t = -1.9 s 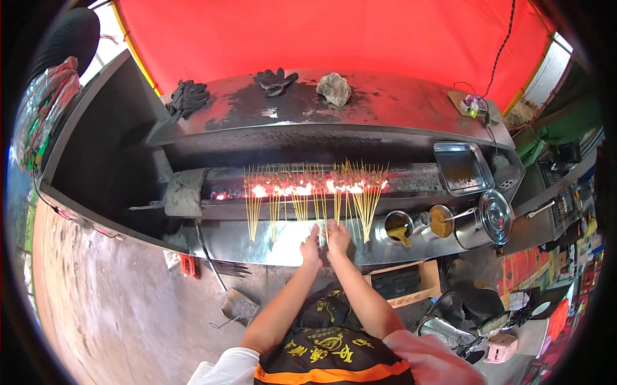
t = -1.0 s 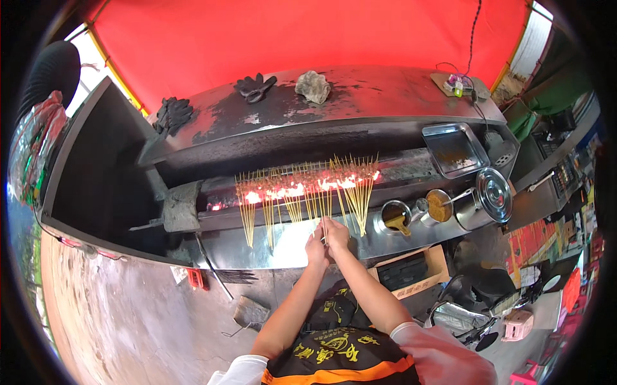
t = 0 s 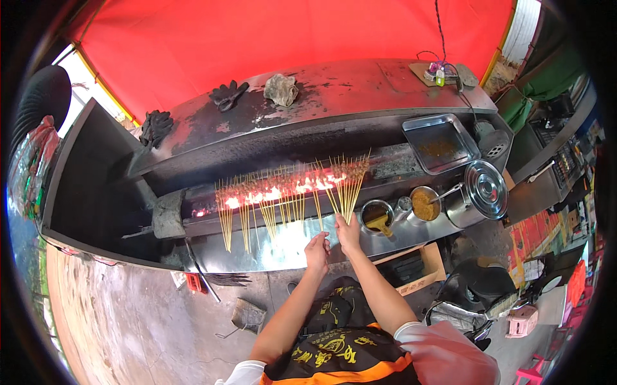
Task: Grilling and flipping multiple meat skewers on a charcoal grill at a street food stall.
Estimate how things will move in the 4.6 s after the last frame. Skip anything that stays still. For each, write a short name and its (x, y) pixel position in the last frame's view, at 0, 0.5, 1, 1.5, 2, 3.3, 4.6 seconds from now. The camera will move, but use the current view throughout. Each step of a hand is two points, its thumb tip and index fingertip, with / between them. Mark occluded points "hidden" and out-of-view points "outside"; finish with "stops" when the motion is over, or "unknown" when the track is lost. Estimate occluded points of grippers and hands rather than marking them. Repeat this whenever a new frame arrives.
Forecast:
bunch of meat skewers: (230, 208) (230, 208) (230, 208) (230, 208) (230, 208) (240, 205) (241, 196)
bunch of meat skewers: (281, 199) (281, 199) (281, 199) (281, 199) (281, 199) (291, 195) (291, 186)
left hand: (322, 233)/(327, 234) (317, 230)/(322, 231) (324, 227)/(332, 231) (321, 245)/(325, 249) (252, 239)/(226, 229) (252, 233)/(239, 232) (248, 227)/(250, 236)
right hand: (337, 215)/(339, 215) (341, 212)/(336, 217) (346, 213)/(343, 215) (361, 203)/(353, 210) (283, 230)/(289, 219) (299, 226)/(312, 218) (306, 221)/(313, 222)

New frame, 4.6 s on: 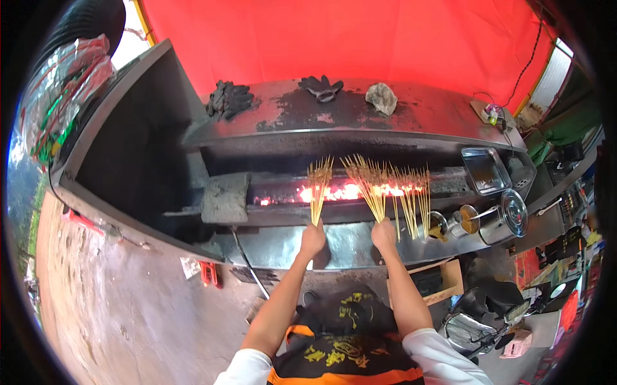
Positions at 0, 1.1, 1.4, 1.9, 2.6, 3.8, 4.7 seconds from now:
bunch of meat skewers: (319, 189) (311, 197) stops
bunch of meat skewers: (370, 188) (349, 198) stops
left hand: (322, 221)/(319, 230) (314, 223)/(321, 229) (312, 225)/(329, 227) (309, 231)/(311, 231) (314, 231)/(317, 234) (337, 248)/(341, 251) (347, 240)/(348, 242)
right hand: (378, 222)/(383, 224) (348, 225)/(336, 226) (352, 241)/(333, 246) (317, 236)/(319, 239) (324, 225)/(322, 230) (357, 231)/(354, 239) (356, 224)/(355, 229)

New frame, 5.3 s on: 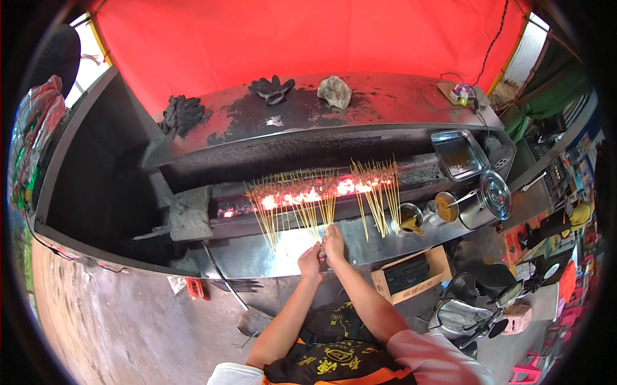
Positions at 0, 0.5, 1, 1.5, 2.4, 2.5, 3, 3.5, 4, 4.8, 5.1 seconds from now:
bunch of meat skewers: (379, 193) (379, 193) (380, 188) (383, 183) (360, 194) (360, 193) (363, 192) stops
left hand: (319, 243)/(320, 246) (318, 245)/(320, 244) (308, 283)/(310, 282) (277, 305)/(283, 305) (357, 229)/(361, 230) (357, 224)/(364, 225) (359, 223)/(363, 226) (346, 227)/(352, 229) (349, 223)/(351, 224) (345, 243)/(347, 243) (345, 241)/(347, 242)
right hand: (332, 225)/(327, 231) (351, 235)/(357, 234) (384, 219)/(405, 203) (396, 210)/(401, 214) (363, 223)/(360, 229) (363, 223)/(360, 231) (371, 221)/(370, 227) (365, 219)/(365, 227) (373, 216)/(369, 222) (356, 238)/(360, 238) (359, 232)/(364, 234)

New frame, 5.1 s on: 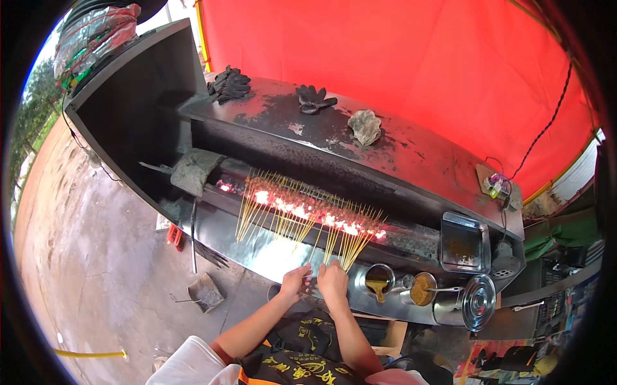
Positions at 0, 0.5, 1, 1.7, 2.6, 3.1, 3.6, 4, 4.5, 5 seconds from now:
bunch of meat skewers: (350, 235) (352, 238) (352, 238) (352, 238) (352, 238) (367, 238) (363, 237) (360, 237) stops
left hand: (307, 266)/(310, 268) (290, 265)/(292, 267) (299, 268)/(301, 270) (295, 266)/(295, 268) (306, 273)/(310, 280) (319, 270)/(322, 271) stops
right hand: (323, 265)/(329, 269) (307, 257)/(311, 261) (308, 253)/(307, 258) (313, 255)/(308, 257) (357, 267)/(354, 271) (362, 265)/(358, 267) (356, 263)/(354, 265) (340, 260)/(337, 261) stops

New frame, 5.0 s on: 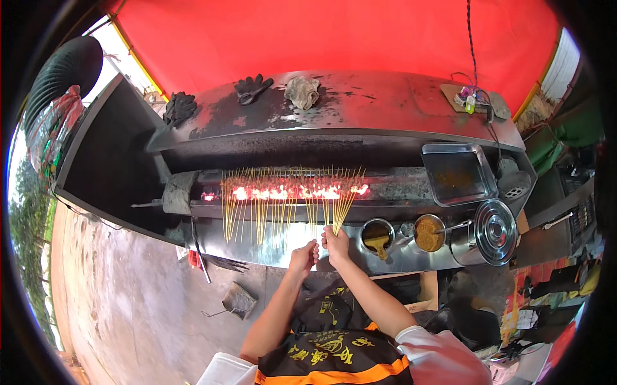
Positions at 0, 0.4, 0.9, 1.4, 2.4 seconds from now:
bunch of meat skewers: (335, 201) (337, 201) (336, 201) (337, 201) (271, 196)
left hand: (314, 242)/(316, 247) (315, 243)/(319, 244) (313, 243)/(315, 243) (267, 266)/(274, 271) (272, 229)/(281, 232)
right hand: (327, 229)/(326, 231) (333, 230)/(331, 234) (336, 230)/(333, 236) (335, 228)/(328, 233) (274, 224)/(274, 222)

